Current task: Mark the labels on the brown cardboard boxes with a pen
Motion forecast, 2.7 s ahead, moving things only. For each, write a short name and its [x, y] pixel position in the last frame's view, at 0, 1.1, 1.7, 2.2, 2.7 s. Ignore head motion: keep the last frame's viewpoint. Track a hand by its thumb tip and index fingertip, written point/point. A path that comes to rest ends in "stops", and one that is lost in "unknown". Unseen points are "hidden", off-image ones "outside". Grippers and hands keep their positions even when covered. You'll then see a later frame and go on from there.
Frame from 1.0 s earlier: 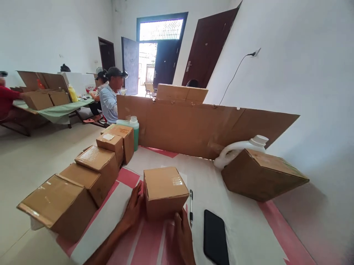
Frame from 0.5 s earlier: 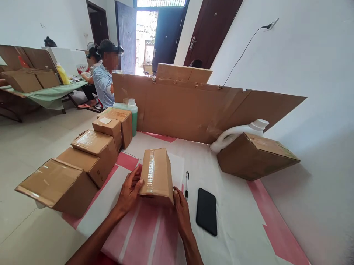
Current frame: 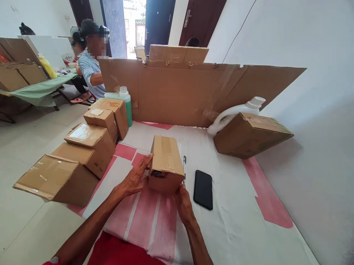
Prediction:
small brown cardboard box: [166, 165] [156, 182] [163, 186] [167, 192] [168, 191]
black and clear pen: [184, 169] [184, 169] [223, 164] [212, 177] [212, 176]
left hand: [146, 177]/[152, 154] [149, 170]/[144, 152] [156, 175]/[151, 155] [160, 181]/[155, 157] [162, 181]/[156, 157]

